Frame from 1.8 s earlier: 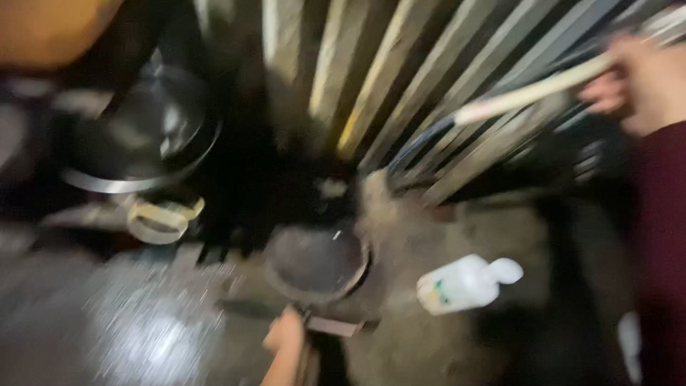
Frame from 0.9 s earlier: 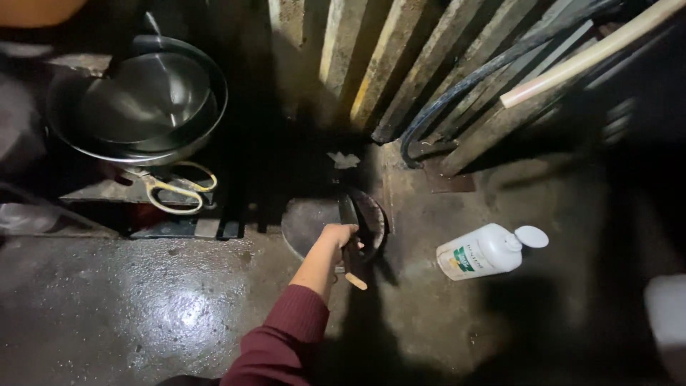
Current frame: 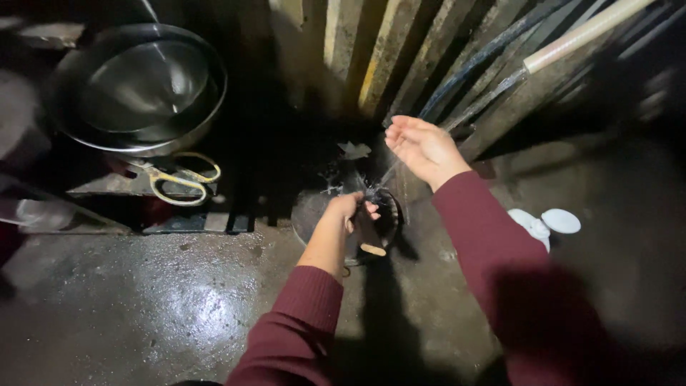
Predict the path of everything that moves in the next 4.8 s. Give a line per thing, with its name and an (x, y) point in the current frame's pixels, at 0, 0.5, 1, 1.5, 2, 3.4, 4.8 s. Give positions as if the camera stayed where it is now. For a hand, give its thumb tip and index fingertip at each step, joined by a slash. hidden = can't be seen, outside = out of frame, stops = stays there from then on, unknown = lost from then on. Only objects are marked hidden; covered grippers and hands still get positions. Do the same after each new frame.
kitchen knife with dark wooden handle: (362, 212) (377, 198) (367, 196) (378, 207) (363, 203) (280, 242) (280, 242)
left hand: (363, 195)/(371, 203) (378, 206)/(373, 187) (369, 205)/(369, 197) (401, 203)/(389, 198) (376, 206)/(367, 203) (406, 175)/(405, 180) (500, 202)/(524, 203)
right hand: (400, 131)/(395, 120) (394, 166)/(386, 171) (401, 172)/(391, 170) (397, 169)/(391, 168) (393, 165)/(386, 171) outside (547, 181)/(544, 185)

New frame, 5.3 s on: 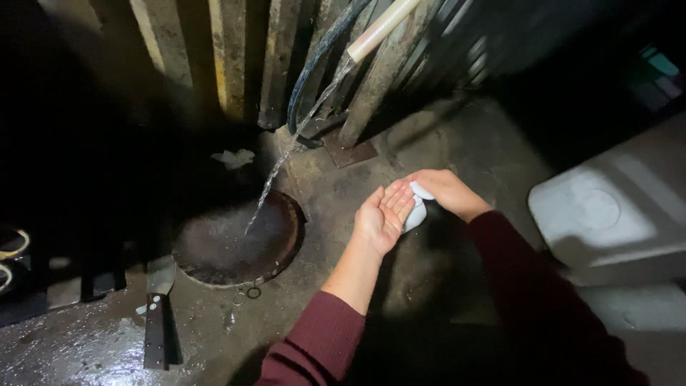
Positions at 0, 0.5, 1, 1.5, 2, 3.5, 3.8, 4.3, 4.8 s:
left hand: (382, 187)/(401, 182) (374, 188)/(392, 181) (311, 191)/(333, 176) (198, 219)/(229, 188) (209, 216)/(251, 192) (199, 220)/(223, 193) (228, 231)/(223, 209) (269, 240)/(271, 223) (173, 232)/(198, 203)
right hand: (413, 177)/(403, 181) (402, 189)/(400, 181) (334, 238)/(322, 219) (212, 272)/(207, 224) (220, 229)/(212, 187) (216, 213)/(226, 208) (184, 314)/(160, 301) (220, 254)/(227, 259) (176, 295)/(179, 233)

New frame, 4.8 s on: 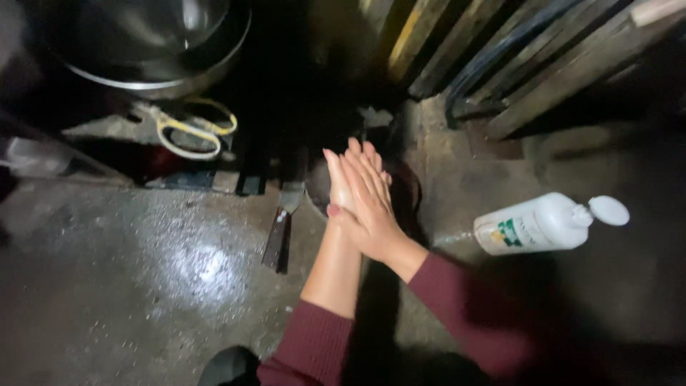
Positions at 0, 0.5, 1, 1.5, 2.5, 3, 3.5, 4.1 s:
left hand: (330, 158)/(354, 140) (355, 159)/(385, 142) (392, 154)/(399, 159) (340, 159)/(356, 159) (411, 176)/(405, 167) (378, 160)/(376, 175) (387, 170)/(380, 178) (389, 166)/(378, 175)
right hand: (327, 211)/(344, 158) (369, 142)/(371, 143) (378, 168)/(366, 168) (339, 207)/(341, 176) (392, 136)/(382, 133) (374, 163)/(354, 156) (383, 168)/(364, 172) (380, 157)/(366, 163)

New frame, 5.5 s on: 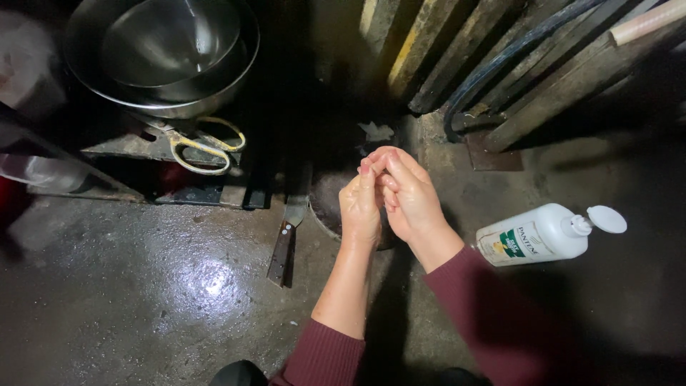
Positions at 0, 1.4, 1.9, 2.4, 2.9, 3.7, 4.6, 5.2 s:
left hand: (365, 163)/(389, 164) (337, 165)/(367, 147) (321, 165)/(358, 145) (322, 166)/(358, 145) (325, 167)/(366, 148) (326, 168)/(363, 146) (323, 169)/(362, 144) (303, 171)/(347, 147)
right hand: (375, 170)/(362, 173) (378, 162)/(365, 162) (377, 163)/(365, 163) (377, 163)/(365, 161) (378, 161)/(367, 159) (382, 160)/(372, 157) stops

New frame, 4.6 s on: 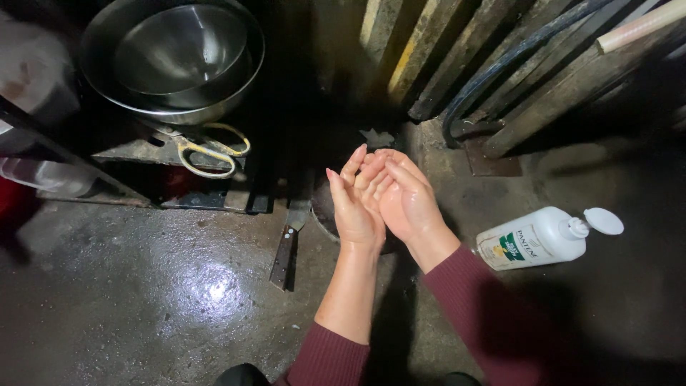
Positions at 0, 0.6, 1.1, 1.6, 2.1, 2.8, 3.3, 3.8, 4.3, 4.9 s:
left hand: (326, 172)/(363, 148) (306, 174)/(348, 151) (316, 173)/(355, 153) (324, 166)/(367, 155) (396, 194)/(390, 151) (380, 192)/(402, 152) (377, 192)/(397, 154) (400, 185)/(404, 148) (397, 171)/(414, 160) (365, 185)/(382, 150)
right hand: (383, 162)/(376, 158) (381, 162)/(375, 158) (381, 166)/(375, 161) (382, 159)/(382, 146) (377, 155)/(390, 158) (395, 160)/(387, 146) (385, 172)/(383, 151) (350, 182)/(389, 145) (409, 142)/(397, 154) (365, 172)/(350, 159)

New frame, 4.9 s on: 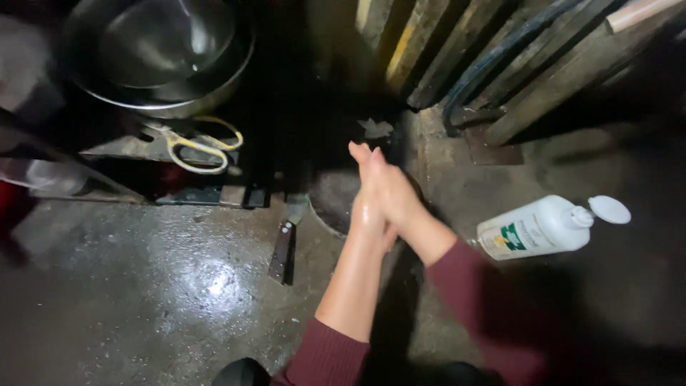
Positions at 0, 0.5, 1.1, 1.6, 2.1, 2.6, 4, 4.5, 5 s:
left hand: (364, 175)/(381, 139) (383, 168)/(389, 162) (373, 168)/(386, 167) (343, 180)/(366, 158) (330, 192)/(345, 143) (390, 168)/(396, 135) (362, 159)/(358, 144) (384, 169)/(390, 163) (402, 176)/(398, 151)
right hand: (364, 162)/(348, 148) (379, 163)/(350, 155) (385, 160)/(373, 166) (390, 168)/(383, 182) (336, 205)/(362, 148) (372, 165)/(384, 168) (335, 209)/(351, 169) (379, 157)/(380, 158) (372, 180)/(375, 152)

